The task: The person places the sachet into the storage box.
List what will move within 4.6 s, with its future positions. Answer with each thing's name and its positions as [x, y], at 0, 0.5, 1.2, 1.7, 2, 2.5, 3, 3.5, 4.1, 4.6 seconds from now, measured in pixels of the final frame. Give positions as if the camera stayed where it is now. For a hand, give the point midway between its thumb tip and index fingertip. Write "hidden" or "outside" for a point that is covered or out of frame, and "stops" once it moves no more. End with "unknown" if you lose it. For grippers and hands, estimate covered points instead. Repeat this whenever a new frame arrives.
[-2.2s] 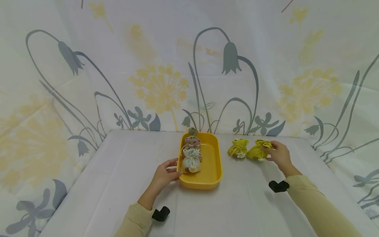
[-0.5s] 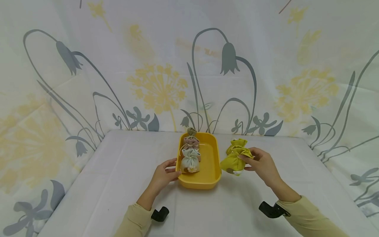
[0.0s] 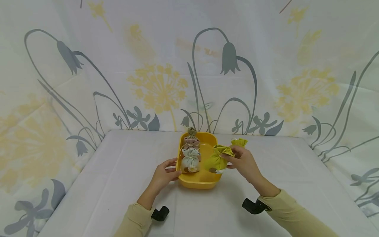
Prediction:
yellow drawstring sachet: [217, 160] [201, 165] [190, 170] stops
right hand: [223, 154] [206, 159] [192, 166] [193, 168] [201, 167] [214, 164] [230, 160] [241, 155] [246, 148] [245, 144]

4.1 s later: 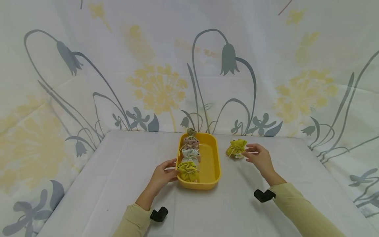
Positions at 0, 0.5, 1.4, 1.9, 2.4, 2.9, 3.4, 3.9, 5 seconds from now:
yellow drawstring sachet: [236, 149] [236, 149] [236, 150] [234, 150] [231, 145] [224, 140] [215, 138] [209, 138] [206, 146]
right hand: [245, 149] [245, 145] [239, 146] [239, 145] [236, 140] [230, 134] [220, 132] [213, 133] [210, 141]

